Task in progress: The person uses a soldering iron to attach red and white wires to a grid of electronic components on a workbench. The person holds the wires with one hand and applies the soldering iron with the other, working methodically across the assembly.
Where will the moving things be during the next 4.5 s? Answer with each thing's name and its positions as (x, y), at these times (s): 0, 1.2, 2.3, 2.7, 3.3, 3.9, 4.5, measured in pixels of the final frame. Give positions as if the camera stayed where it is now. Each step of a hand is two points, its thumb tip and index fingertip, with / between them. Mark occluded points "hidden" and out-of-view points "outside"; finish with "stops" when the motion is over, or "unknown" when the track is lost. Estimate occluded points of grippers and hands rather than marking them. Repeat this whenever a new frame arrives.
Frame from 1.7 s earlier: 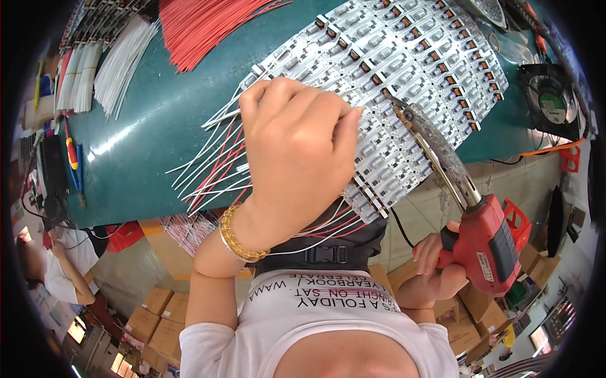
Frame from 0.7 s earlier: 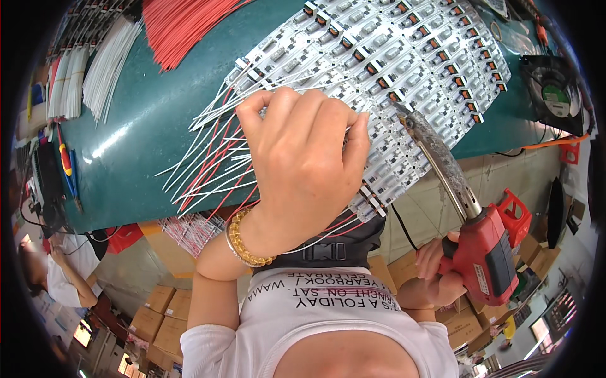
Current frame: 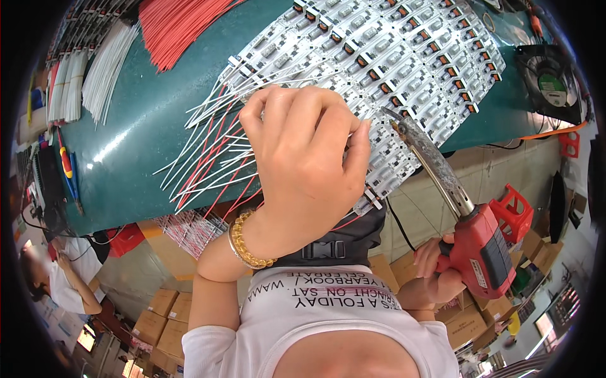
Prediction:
red soldering gun: (471, 223) (477, 234) (469, 237) (473, 232) (469, 236) stops
bunch of white wires: (246, 156) (253, 153) (256, 156) stops
left hand: (354, 128)/(348, 127) (362, 136)/(360, 139) (364, 133)/(359, 137) (365, 133)/(360, 137) (371, 146)/(374, 148) stops
right hand: (448, 284)/(448, 228) (463, 290)/(454, 227) (440, 300)/(441, 240) (452, 291)/(451, 226) (447, 293)/(443, 237) (446, 295)/(445, 231) (448, 291)/(443, 242)

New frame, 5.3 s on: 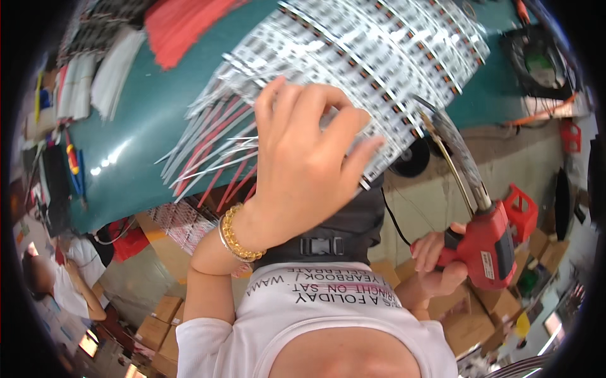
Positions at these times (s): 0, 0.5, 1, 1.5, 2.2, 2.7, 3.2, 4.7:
red soldering gun: (486, 217) (488, 201) (488, 203) (466, 240) (467, 237) (466, 242) (461, 246) (514, 197)
bunch of white wires: hidden hidden (162, 38) (351, 161) (354, 162) (353, 176) hidden hidden
left hand: (352, 133)/(352, 125) (135, 52)/(132, 50) (157, 50)/(159, 54) (356, 151)/(355, 150) (357, 151)/(358, 150) (360, 163)/(362, 163) unknown
right hand: (463, 277)/(456, 216) (470, 248)/(463, 203) (470, 254)/(460, 208) (454, 297)/(447, 232) (454, 288)/(445, 230) (455, 292)/(448, 234) (446, 294)/(443, 244) (485, 248)/(500, 193)

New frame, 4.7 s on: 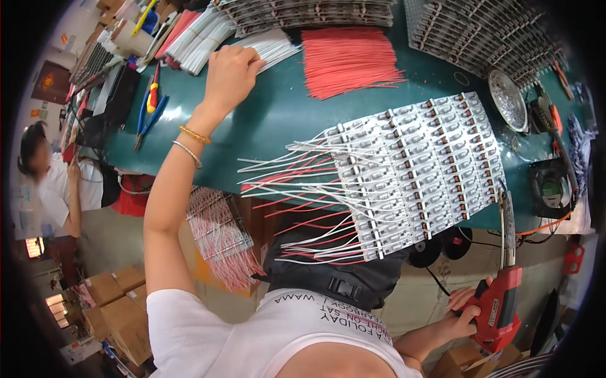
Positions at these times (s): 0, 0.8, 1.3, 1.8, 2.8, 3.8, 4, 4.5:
red soldering gun: (507, 278) (500, 248) (485, 231) (468, 210) (461, 211) (456, 222) (456, 218) (460, 226)
bunch of red wires: hidden hidden (346, 57) (342, 117) (347, 129) (356, 133) (359, 133) (364, 133)
left hand: (263, 61)/(258, 58) (367, 57)/(356, 58) (347, 63)/(342, 59) (361, 117)/(350, 119) (363, 128)/(351, 129) (369, 133)/(362, 131) stops
right hand: (478, 311)/(497, 277) (472, 290)/(484, 250) (461, 276)/(465, 236) (450, 261)/(449, 224) (439, 258)/(438, 229) (439, 270)/(436, 237) (440, 266)/(434, 239) (435, 269)/(438, 240)

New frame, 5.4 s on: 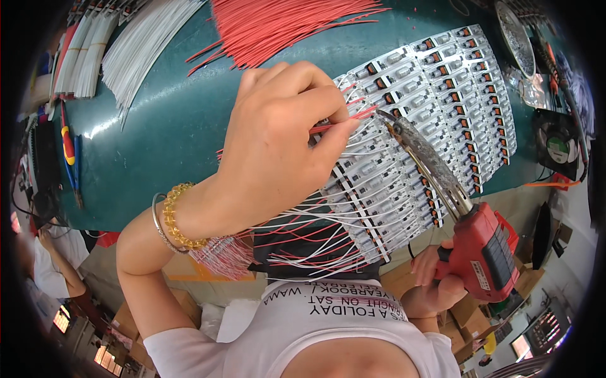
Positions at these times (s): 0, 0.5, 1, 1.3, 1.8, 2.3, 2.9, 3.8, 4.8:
red soldering gun: (471, 222) (473, 229) (483, 237) (475, 239) (467, 240) (480, 242) (459, 238) (468, 254) (472, 255)
bunch of red wires: (323, 128) (326, 128) (330, 124) (359, 132) (364, 133) (369, 145) (352, 151) (356, 165) (388, 156)
left hand: (338, 126)/(330, 123) (338, 126)/(333, 124) (344, 127)/(345, 124) (352, 132)/(346, 141) (358, 132)/(348, 142) (363, 137)/(353, 146) (359, 145)/(350, 153) (369, 158)/(362, 162) (378, 157)/(370, 161)
right hand: (455, 287)/(444, 231) (447, 297)/(448, 233) (462, 299)/(453, 234) (454, 300)/(447, 239) (435, 307)/(443, 245) (455, 303)/(452, 238) (441, 297)/(436, 249) (447, 308)/(444, 249) (449, 310)/(447, 248)

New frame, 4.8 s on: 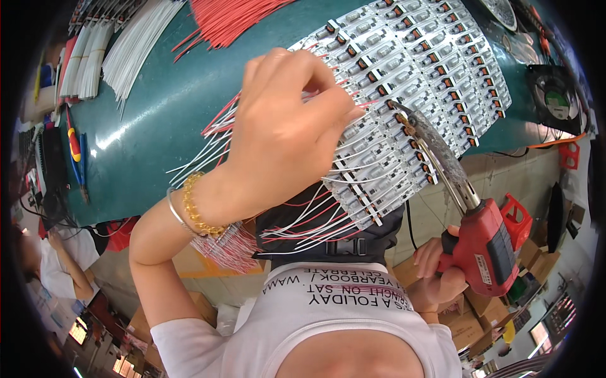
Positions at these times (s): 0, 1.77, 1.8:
left hand: (349, 110)/(339, 112) outside outside
right hand: (457, 282)/(450, 215) (466, 271)/(456, 215) (466, 270)/(455, 215)

